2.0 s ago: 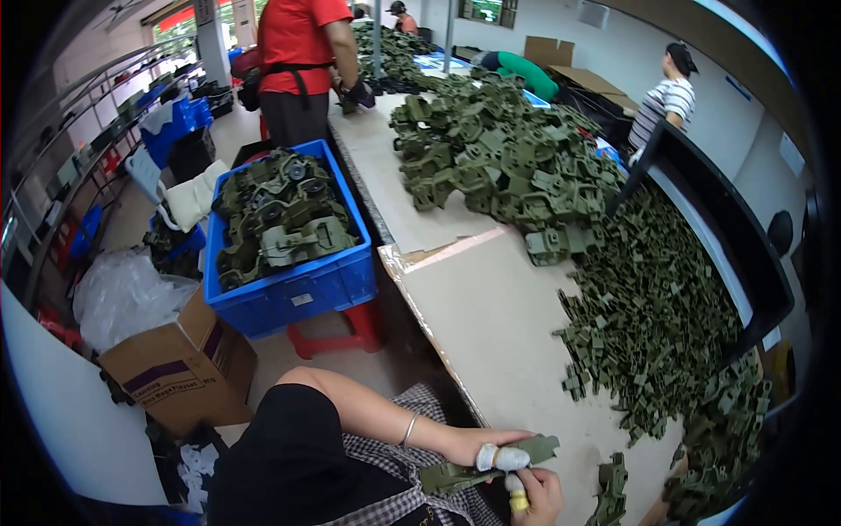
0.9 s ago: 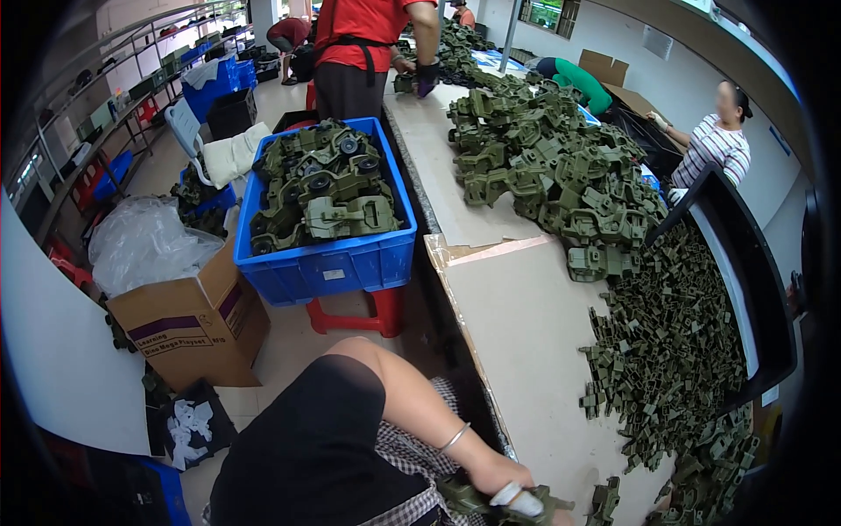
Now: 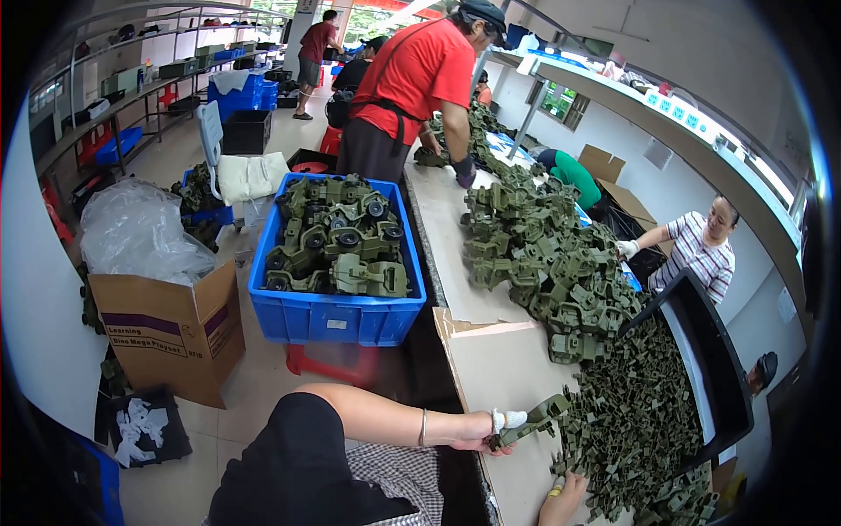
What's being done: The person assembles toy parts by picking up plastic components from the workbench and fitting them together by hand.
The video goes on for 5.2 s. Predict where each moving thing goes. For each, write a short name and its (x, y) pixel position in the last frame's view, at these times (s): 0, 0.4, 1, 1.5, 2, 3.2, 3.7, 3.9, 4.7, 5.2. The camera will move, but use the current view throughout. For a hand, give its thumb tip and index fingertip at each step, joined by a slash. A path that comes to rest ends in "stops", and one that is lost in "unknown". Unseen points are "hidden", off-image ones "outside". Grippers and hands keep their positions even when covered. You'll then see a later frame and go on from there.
green toy vehicle half shell: (528, 423) (536, 433) (534, 413) (546, 408) (564, 471) outside (542, 488) (531, 479) (545, 479) (543, 468)
green toy vehicle half shell: outside outside outside outside outside outside outside outside (545, 493) (543, 489)
small green plastic insert: hidden hidden (554, 456) (559, 477) (544, 518) hidden (565, 497) (555, 484) hidden hidden
left hand: (522, 415)/(518, 437) (518, 416)/(524, 437) (515, 403)/(523, 415) (526, 404)/(533, 412) (549, 456)/(548, 475) outside/(547, 511) (539, 474)/(538, 486) (534, 461)/(534, 480) (556, 472)/(556, 478) (540, 485)/(549, 479)
right hand: (559, 479)/(577, 471) (557, 486)/(568, 472) (547, 475)/(557, 470) (545, 492)/(556, 490) outside (500, 516)/(518, 508) (502, 524)/(505, 523) outside (503, 518)/(552, 522) (502, 511)/(547, 512)

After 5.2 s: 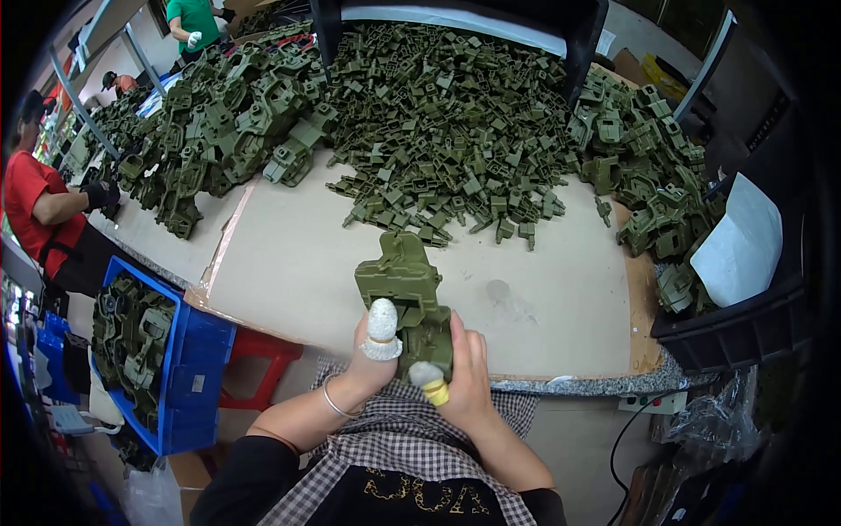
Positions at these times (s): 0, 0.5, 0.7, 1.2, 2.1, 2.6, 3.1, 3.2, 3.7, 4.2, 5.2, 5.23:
green toy vehicle half shell: (386, 292) (398, 288) (395, 286) (393, 283) (426, 330) (414, 329) (428, 321) (424, 322) (427, 325) (429, 331) (300, 143) (300, 143)
green toy vehicle half shell: (422, 300) (442, 288) (437, 292) (428, 286) (436, 313) (430, 312) (431, 298) (427, 299) (429, 305) (430, 309) (301, 127) (301, 127)
left hand: (405, 309)/(413, 287) (409, 293)/(421, 276) (415, 301)/(418, 274) (412, 294)/(416, 273) (431, 336)/(441, 297) (440, 324)/(450, 306) (367, 314)/(383, 279) (373, 316)/(385, 284) (387, 327)/(397, 293) (392, 328)/(398, 294) (260, 194)/(252, 169) (238, 175)/(232, 157)
right hand: (414, 368)/(457, 316) (427, 364)/(463, 305) (417, 363)/(462, 308) (419, 353)/(460, 297) (459, 352)/(466, 300) (456, 345)/(463, 297) (481, 332)/(495, 280) (466, 332)/(494, 278) (418, 323)/(422, 276) (417, 330)/(420, 285) (496, 319)/(519, 263) (507, 315)/(531, 261)

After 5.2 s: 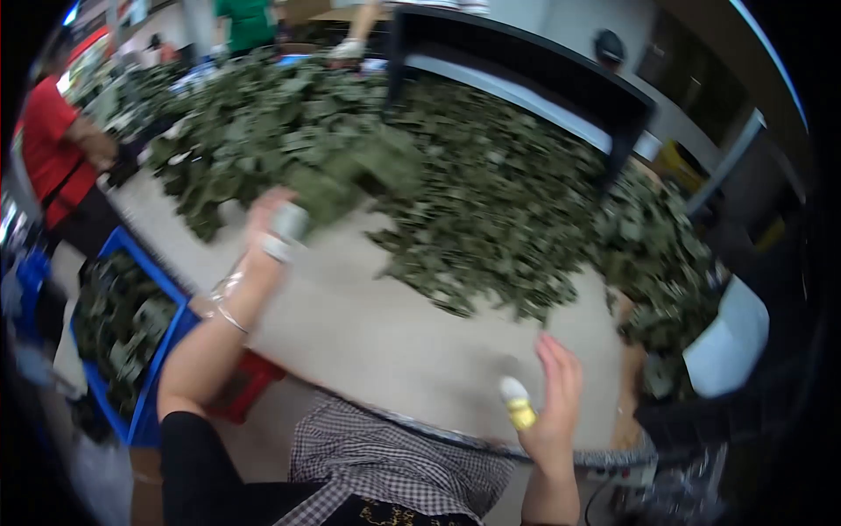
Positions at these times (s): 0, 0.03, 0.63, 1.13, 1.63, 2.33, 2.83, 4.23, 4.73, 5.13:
green toy vehicle half shell: hidden hidden hidden (599, 272) (419, 390) (366, 371) (385, 420) (408, 430) (413, 421) (427, 432)
green toy vehicle half shell: hidden hidden hidden (613, 276) (438, 386) (599, 383) (576, 375) stops
left hand: (294, 225)/(290, 197) (272, 198)/(269, 177) (251, 157)/(233, 138) (354, 321)/(336, 254) (382, 373)/(423, 332) (328, 324)/(354, 314) (371, 373)/(418, 403) (422, 405)/(446, 411) (431, 389)/(448, 416) (436, 452)/(461, 382)
right hand: (508, 389)/(540, 344) (517, 386)/(548, 343) (593, 280)/(616, 264) (610, 296)/(627, 274) (472, 424)/(525, 368) (597, 375)/(628, 342) (549, 325)/(556, 318) (463, 439)/(458, 421) (474, 422)/(456, 409) (471, 433)/(472, 420)

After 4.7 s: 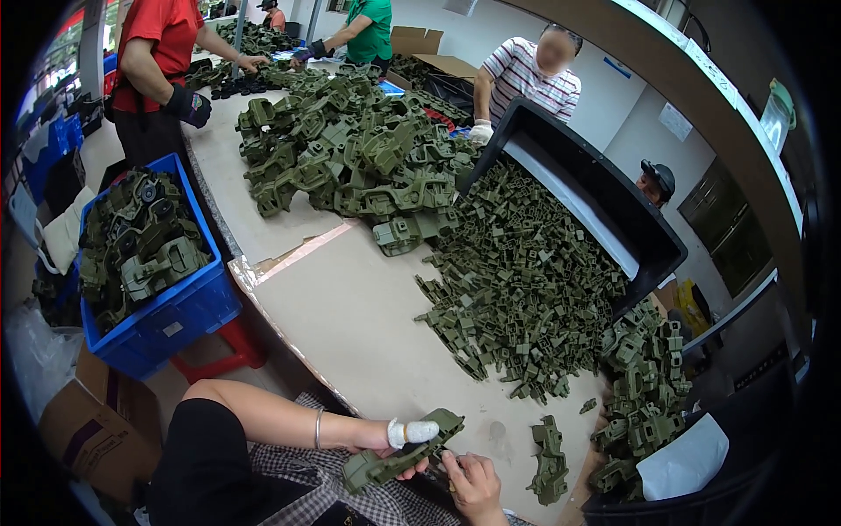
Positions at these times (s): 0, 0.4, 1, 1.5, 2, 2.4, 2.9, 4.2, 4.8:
green toy vehicle half shell: (402, 452) (416, 464) (404, 489) (420, 522) (425, 515) (457, 450) (422, 395) (471, 498) (435, 420)
small green plastic insert: hidden hidden hidden hidden hidden hidden (499, 416) hidden (474, 415)
left hand: (431, 430)/(433, 459) (417, 484)/(460, 432) (393, 508)/(430, 458) outside/(404, 513) (396, 524)/(409, 500) (407, 470)/(425, 449) (384, 398)/(405, 415) (432, 516)/(449, 470) (406, 430)/(432, 412)
right hand: (453, 471)/(445, 454) (447, 480)/(454, 468) (430, 495)/(439, 482) (426, 520)/(436, 500) (428, 512)/(438, 497) (486, 463)/(491, 448) (497, 438)/(510, 425) (391, 487)/(410, 465) (456, 502)/(476, 474)

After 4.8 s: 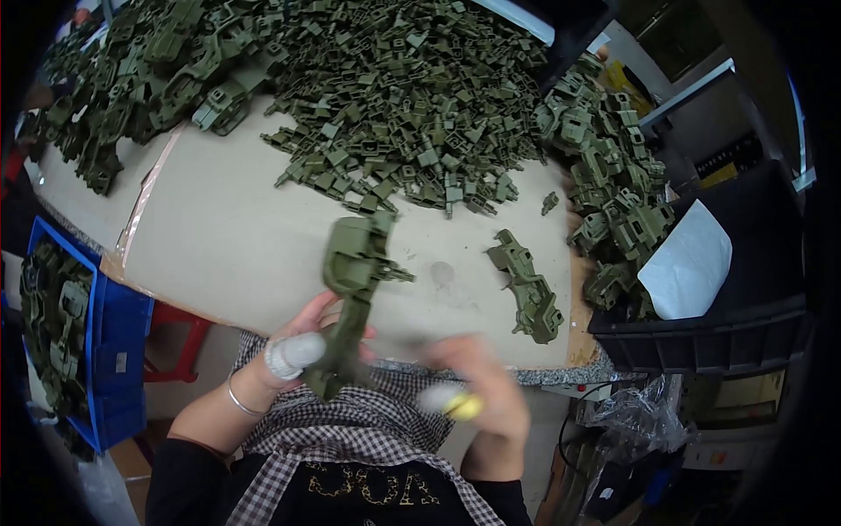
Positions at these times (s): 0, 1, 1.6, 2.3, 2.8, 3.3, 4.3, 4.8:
green toy vehicle half shell: (350, 302) (311, 317) (328, 283) (319, 298) (351, 288) (350, 320) (386, 307) (385, 301)
green toy vehicle half shell: (526, 287) (360, 313) (367, 286) (341, 287) (363, 269) (370, 304) (388, 281) (385, 277)
left hand: (312, 342)/(349, 289) (302, 335)/(344, 283) (348, 294)/(364, 267) (351, 322)/(366, 284) (327, 365)/(337, 346) (377, 323)/(389, 297) (334, 297)/(343, 256) (338, 301)/(350, 263)
right hand: (431, 397)/(435, 354) (346, 399)/(401, 337) (355, 369)/(403, 308) (342, 380)/(391, 313) (397, 339)/(419, 278) (395, 345)/(409, 289) (387, 297)/(383, 258) (371, 306)/(379, 260)

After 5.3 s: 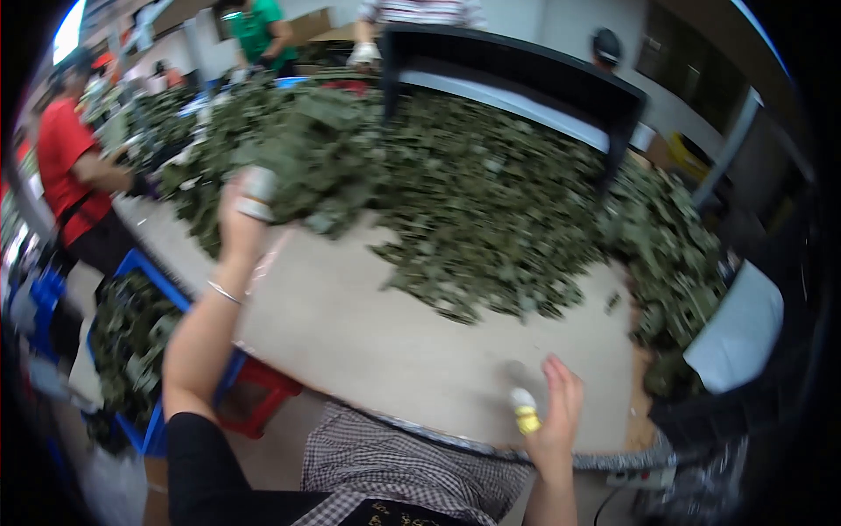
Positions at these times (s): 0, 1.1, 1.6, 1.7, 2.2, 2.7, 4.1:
green toy vehicle half shell: hidden (609, 327) (473, 425) (473, 432) (378, 392) (385, 425) (449, 494)
green toy vehicle half shell: hidden (628, 326) (499, 423) (501, 430) (600, 399) (566, 394) (566, 394)
left hand: (251, 182)/(254, 171) (410, 356)/(410, 302) (475, 437)/(484, 388) (476, 450)/(485, 395) (360, 347)/(384, 352) (374, 378)/(416, 407) (421, 507)/(430, 480)
right hand: (520, 400)/(547, 365) (656, 376)/(648, 354) (483, 431)/(512, 391) (479, 436)/(514, 398) (600, 377)/(626, 353) (563, 294)/(563, 282) (454, 483)/(457, 465)

